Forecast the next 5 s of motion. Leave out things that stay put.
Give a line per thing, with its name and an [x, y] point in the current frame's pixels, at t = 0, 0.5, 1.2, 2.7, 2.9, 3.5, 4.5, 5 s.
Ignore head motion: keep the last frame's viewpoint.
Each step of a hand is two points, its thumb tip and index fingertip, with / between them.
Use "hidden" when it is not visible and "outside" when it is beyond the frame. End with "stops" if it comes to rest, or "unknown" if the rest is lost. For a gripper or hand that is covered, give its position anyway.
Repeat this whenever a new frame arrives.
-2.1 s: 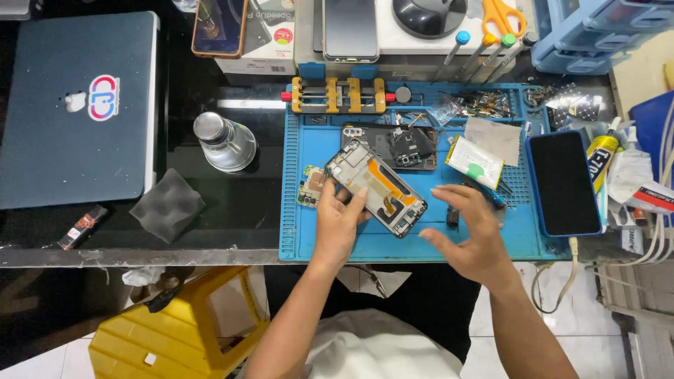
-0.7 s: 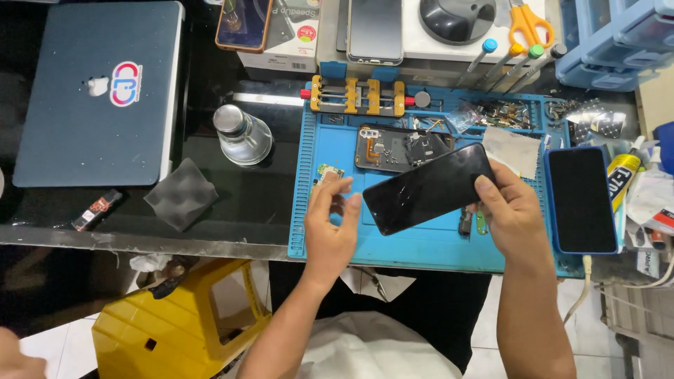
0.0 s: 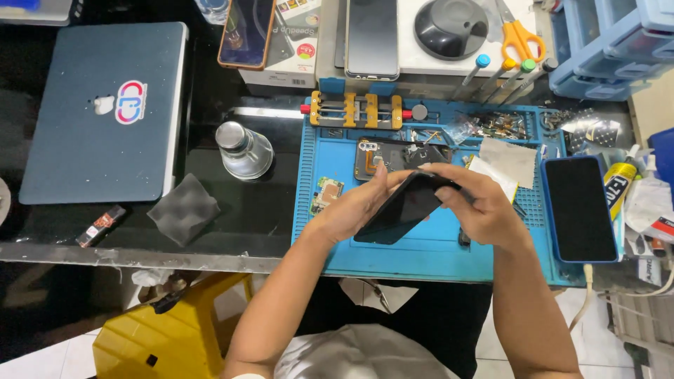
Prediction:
black phone screen assembly: [405, 207] [403, 212] [386, 190] [402, 232] [404, 222] [393, 237] stops
white phone battery with green tab: [493, 177] [493, 177] [493, 177] [509, 161] [506, 164] [517, 170] stops
grey square wipe: [509, 161] [509, 161] [509, 161] [491, 148] [491, 145] [530, 157] stops
left hand: [379, 163]/[427, 175] [391, 180]/[423, 181] [365, 148]/[413, 161] [407, 195]/[434, 224] [403, 177]/[433, 203] [366, 201]/[414, 208] [366, 202]/[415, 205] [367, 195]/[414, 205]
right hand: [433, 191]/[423, 162] [429, 183]/[435, 156] [544, 178]/[550, 163] [490, 175]/[524, 150] [484, 178]/[522, 150] [600, 225]/[630, 211] [615, 214]/[639, 180] unknown

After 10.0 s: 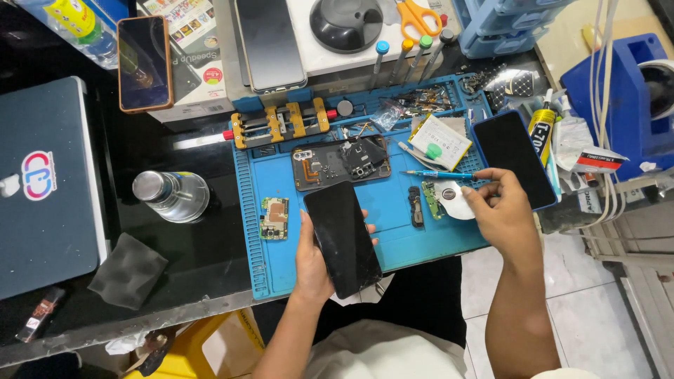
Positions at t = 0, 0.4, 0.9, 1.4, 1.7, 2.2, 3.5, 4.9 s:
black phone screen assembly: [342, 238] [343, 239] [344, 236] [346, 237] [343, 230] [327, 209] [326, 211] [340, 204]
flat metal pry tool: [455, 199] [475, 203] [484, 185] [395, 173] [382, 164] [397, 146] [390, 153] [396, 146]
left hand: [305, 210]/[354, 206] [304, 213]/[356, 205] [304, 213]/[359, 204] [306, 210]/[356, 205] [304, 199]/[353, 195] [288, 174]/[339, 173] [295, 189]/[322, 173] [306, 202]/[322, 191]
right hand: [468, 191]/[479, 178] [492, 194]/[494, 185] [505, 196]/[510, 174] [396, 189]/[396, 167] [387, 171]/[385, 164] [390, 159]/[400, 141] [388, 165]/[388, 159] [399, 157]/[416, 113]

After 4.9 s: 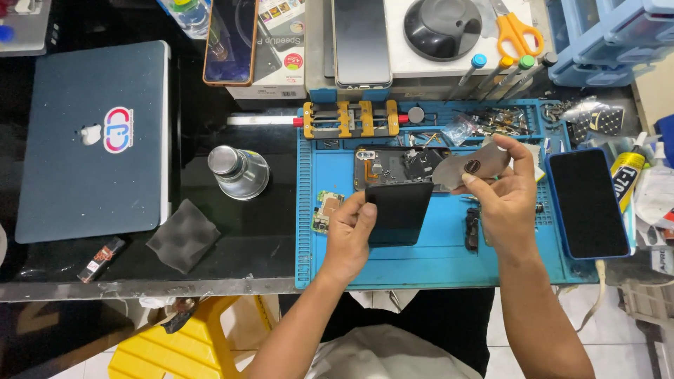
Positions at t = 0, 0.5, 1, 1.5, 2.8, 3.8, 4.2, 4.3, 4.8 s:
black phone screen assembly: [397, 214] [401, 209] [394, 227] [399, 184] [392, 205] [384, 216] [396, 198] [396, 198] [397, 183]
flat metal pry tool: [472, 166] [480, 131] [222, 128] hidden hidden [218, 109] [212, 115] [205, 119] [198, 123]
left hand: [364, 205]/[380, 197] [379, 204]/[388, 188] [375, 195]/[381, 182] [382, 188]/[388, 177] [376, 191]/[386, 189] [372, 187]/[380, 172] [374, 192]/[384, 188] stops
right hand: [469, 177]/[498, 136] [468, 145]/[521, 103] [247, 140]/[234, 122] [226, 170]/[225, 160] [235, 141]/[232, 139] [230, 130]/[221, 100] [229, 133]/[230, 117] [227, 136]/[227, 121] [226, 144]/[226, 132]

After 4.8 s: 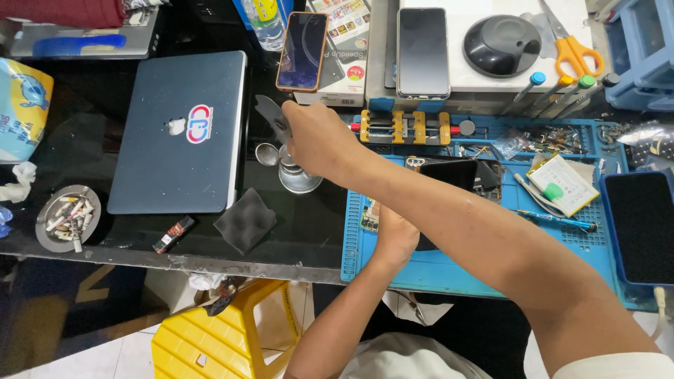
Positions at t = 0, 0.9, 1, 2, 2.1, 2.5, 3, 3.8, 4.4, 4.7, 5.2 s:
black phone screen assembly: [444, 192] [445, 189] [445, 189] [442, 187] [441, 187] [442, 186] [441, 208] [448, 220] stops
flat metal pry tool: [276, 120] [278, 120] [278, 119] [279, 118] [277, 118] [280, 117] [357, 88] [498, 149] [491, 154] stops
left hand: [425, 195]/[433, 192] [427, 192]/[434, 187] [426, 192]/[433, 187] [427, 189]/[433, 182] [427, 189]/[433, 181] [427, 188]/[432, 180] [425, 191]/[429, 181] [440, 201]/[442, 189] stops
right hand: [297, 140]/[297, 130] [298, 141]/[301, 131] [299, 140]/[301, 131] [299, 139]/[300, 128] [297, 139]/[299, 129] [298, 139]/[301, 128] [356, 118]/[349, 103] [489, 170]/[489, 154] [486, 170]/[485, 158] stops

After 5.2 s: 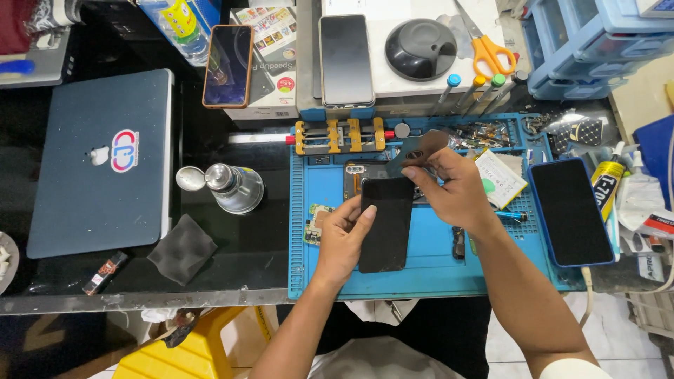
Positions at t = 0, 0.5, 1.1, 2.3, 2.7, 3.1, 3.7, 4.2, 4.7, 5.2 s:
flat metal pry tool: [417, 154] [419, 155] [412, 157] [423, 156] [422, 158] [422, 159] [422, 159] [420, 162] [424, 158] [432, 158]
right hand: [414, 170]/[410, 160] [416, 171]/[412, 161] [413, 172]/[411, 165] [418, 170]/[417, 163] [411, 171]/[411, 162] [410, 170]/[410, 163] [411, 171]/[410, 163] [402, 169]/[417, 183] stops

